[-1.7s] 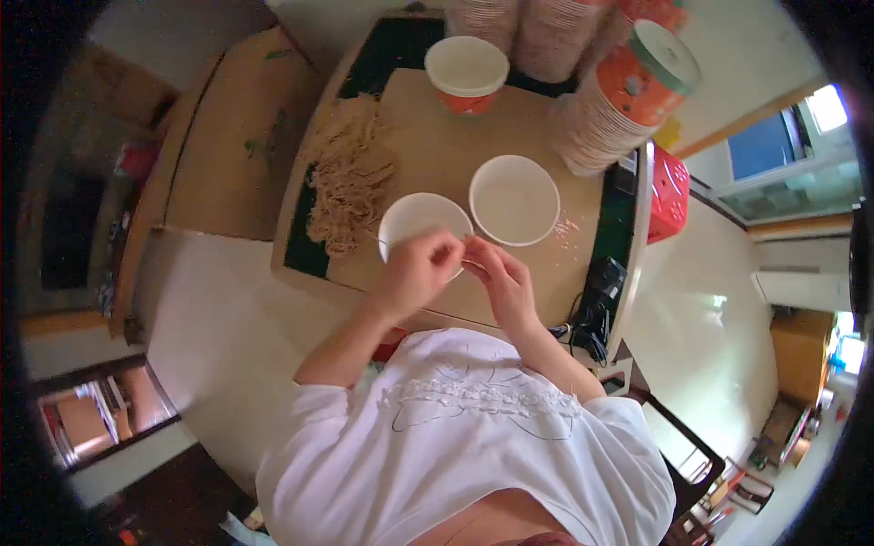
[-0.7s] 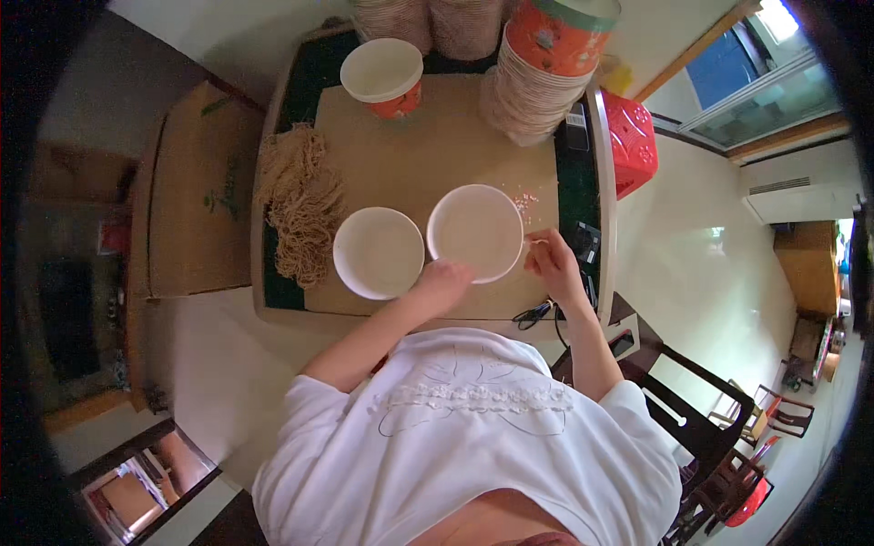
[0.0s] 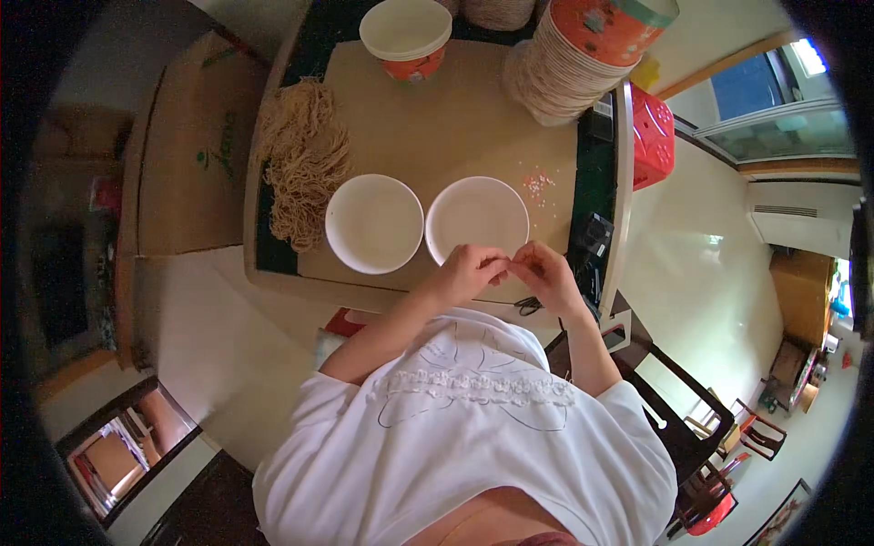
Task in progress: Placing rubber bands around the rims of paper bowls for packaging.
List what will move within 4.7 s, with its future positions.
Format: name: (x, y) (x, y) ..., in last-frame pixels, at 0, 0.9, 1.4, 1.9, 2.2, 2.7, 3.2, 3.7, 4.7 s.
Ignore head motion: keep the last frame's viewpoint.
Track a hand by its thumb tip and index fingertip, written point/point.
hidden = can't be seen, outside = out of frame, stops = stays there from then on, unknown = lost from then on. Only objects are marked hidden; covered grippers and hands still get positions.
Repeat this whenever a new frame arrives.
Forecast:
orange paper bowl with white interior: (477, 221) (477, 221) (475, 227) (471, 225) (472, 224) (463, 223) (461, 222) (461, 214) (455, 215)
piece of tan twine: (509, 261) (533, 237) (533, 240) (522, 250) (493, 262) (499, 250) (501, 228) (506, 215) (479, 247)
left hand: (505, 263)/(500, 270) (515, 227)/(509, 214) (517, 226)/(513, 212) (506, 221)/(504, 220) (501, 220)/(506, 220) (504, 229)/(499, 228) (511, 241)/(511, 237) (512, 235)/(507, 228) (493, 216)/(489, 222)
right hand: (515, 267)/(516, 263) (536, 216)/(532, 214) (532, 215)/(525, 214) (536, 233)/(532, 230) (496, 276)/(492, 269) (507, 216)/(510, 215) (514, 221)/(512, 217) (509, 218)/(509, 204) (508, 232)/(508, 207)

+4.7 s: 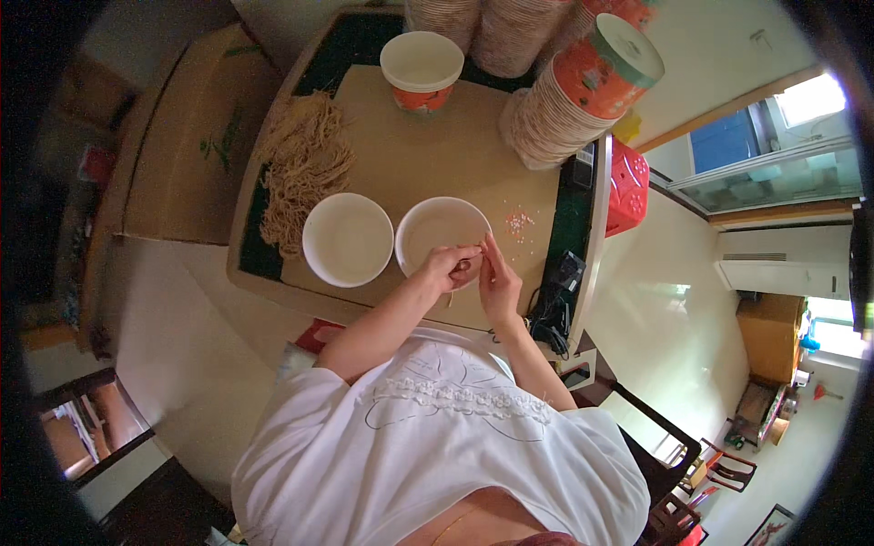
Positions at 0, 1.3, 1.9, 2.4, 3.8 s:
piece of tan twine: (462, 273) (474, 256) (470, 256) (471, 253) (477, 252)
right hand: (490, 261)/(492, 237) (484, 258)/(485, 255) (480, 261)/(483, 257) (481, 259)/(481, 254) (487, 279)/(488, 271)

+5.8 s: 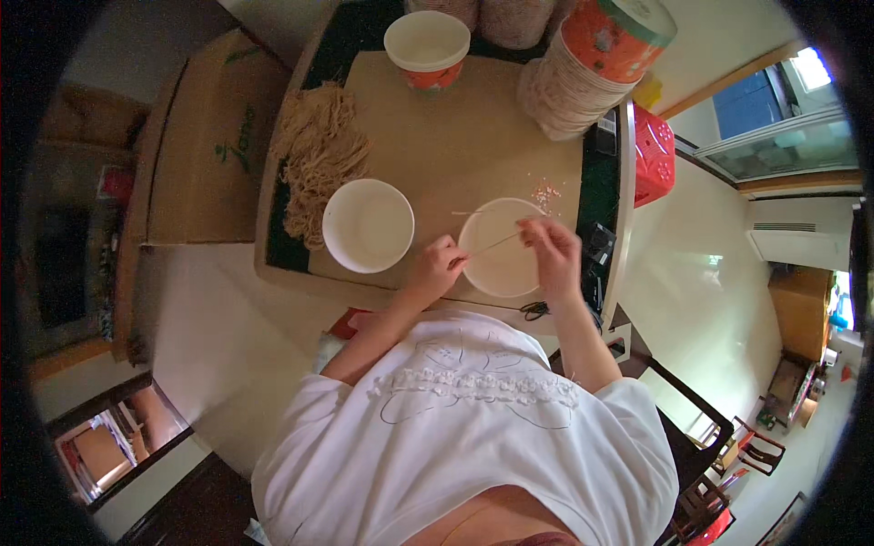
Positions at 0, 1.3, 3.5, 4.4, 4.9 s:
orange paper bowl with white interior: (505, 247) (504, 244) (490, 258) (487, 257) (478, 258)
piece of tan twine: (494, 244) (467, 253) (465, 268) (521, 246) (524, 246)
left hand: (468, 262)/(467, 255) (460, 261)/(460, 258) (530, 262)/(529, 255) (519, 248)/(510, 240) (517, 260)/(515, 258)
right hand: (531, 226)/(520, 228) (480, 257)/(478, 252) (543, 261)/(542, 260) (531, 243)/(531, 241) (533, 243)/(533, 240)

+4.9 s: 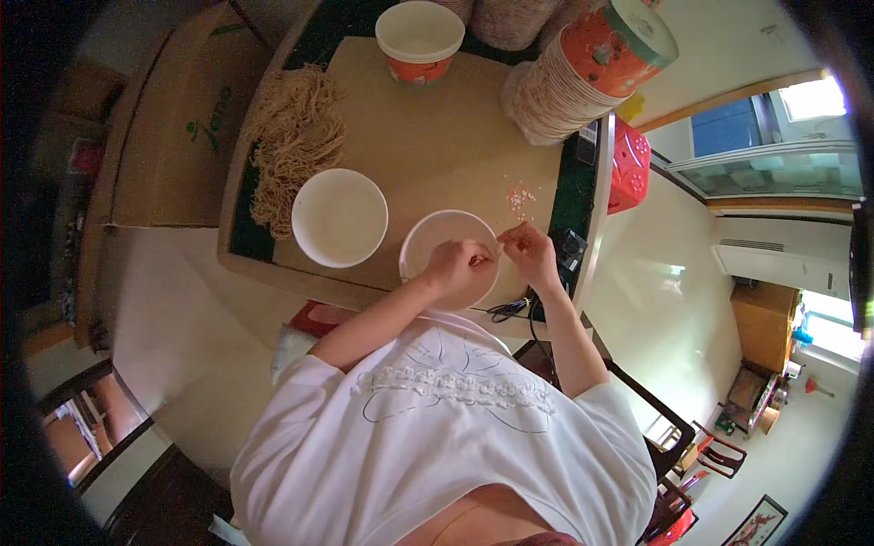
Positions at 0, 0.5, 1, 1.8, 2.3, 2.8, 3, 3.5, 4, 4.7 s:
orange paper bowl with white interior: (449, 258) (453, 275) (454, 278) (449, 265) (444, 253) (443, 245) (443, 244) (449, 244) (440, 246) (436, 247)
piece of tan twine: (497, 248) (495, 258) (491, 262) (480, 266) (469, 275) (467, 268) (468, 269) (473, 260) (470, 253) (466, 261)
left hand: (489, 262)/(487, 260) (497, 280)/(491, 281) (489, 279)/(490, 274) (480, 276)/(480, 266) (471, 291)/(467, 290) (466, 284)/(470, 277) (465, 282)/(469, 278) (471, 260)/(470, 265) (466, 249)/(465, 254) (464, 256)/(467, 258)
right hand: (506, 246)/(506, 243) (504, 262)/(498, 259) (501, 262)/(499, 260) (485, 269)/(488, 265) (487, 265)/(488, 263) (483, 262)/(485, 260) (483, 265)/(483, 262) (482, 266)/(482, 262) (478, 265)/(477, 253) (473, 269)/(474, 268)

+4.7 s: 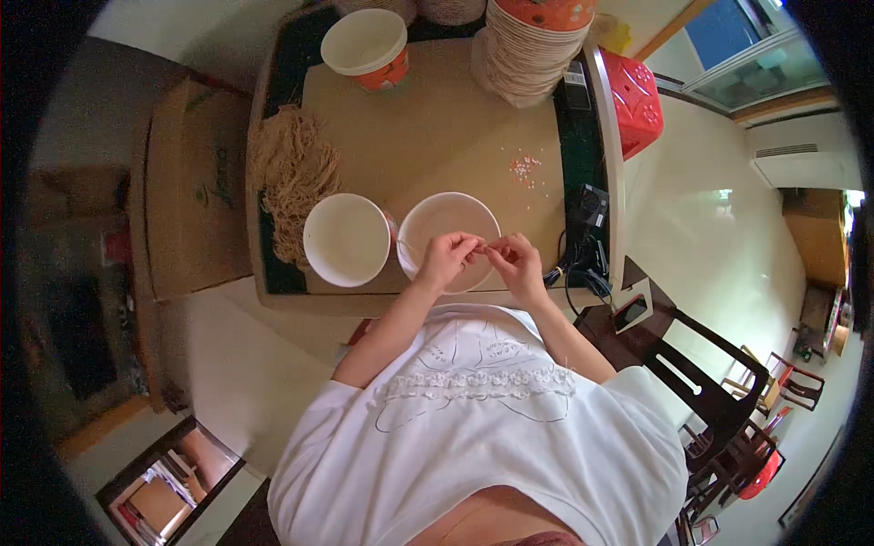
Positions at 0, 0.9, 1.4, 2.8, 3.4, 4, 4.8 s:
orange paper bowl with white interior: (448, 240) (448, 240) (448, 240) (442, 241) (458, 249) (457, 252) outside
piece of tan twine: (482, 247) (480, 248) (482, 249) (474, 245) (485, 253) (513, 230) hidden
left hand: (477, 243)/(483, 243) (470, 241)/(471, 242) (473, 246)/(475, 244) (470, 239)/(466, 238) (475, 259)/(471, 259) (507, 259)/(505, 260) (591, 25)/(594, 14)
right hand: (490, 253)/(491, 252) (485, 256)/(490, 253) (490, 256)/(492, 253) (485, 254)/(486, 250) (495, 253)/(495, 250) (519, 225)/(519, 221) outside

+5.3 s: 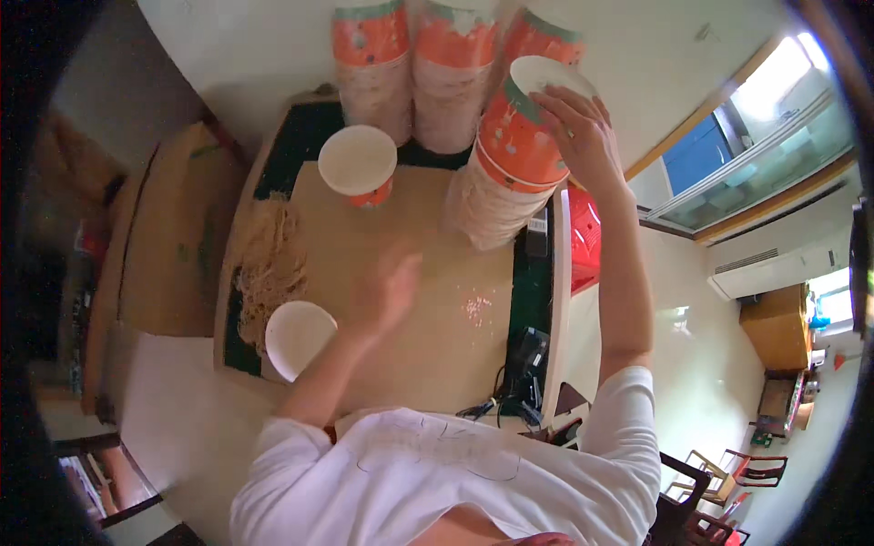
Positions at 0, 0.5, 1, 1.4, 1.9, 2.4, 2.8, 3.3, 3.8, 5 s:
orange paper bowl with white interior: (298, 339) (372, 342) (395, 342) (395, 342) (395, 342) (395, 342) (395, 342) (387, 352) (352, 362) (352, 362)
piece of tan twine: hidden hidden (265, 323) (219, 313) (381, 387) (418, 405) (421, 385) (423, 382) (424, 381) (411, 383)
left hand: (410, 274)/(418, 261) (335, 343)/(332, 337) (272, 317)/(269, 320) (209, 312)/(209, 309) (385, 407)/(384, 403) (400, 411)/(400, 396) (416, 392)/(414, 389) (351, 336)/(353, 317) (402, 366)/(413, 352) (399, 368)/(398, 370)
right hand: (547, 117)/(540, 95) (459, 245)/(456, 210) (442, 331)/(444, 303) (460, 336)/(457, 315) (396, 359)/(386, 370) (438, 345)/(430, 358) (430, 364)/(425, 366) (436, 369)/(438, 367) (429, 361)/(430, 360) (410, 368)/(411, 370)

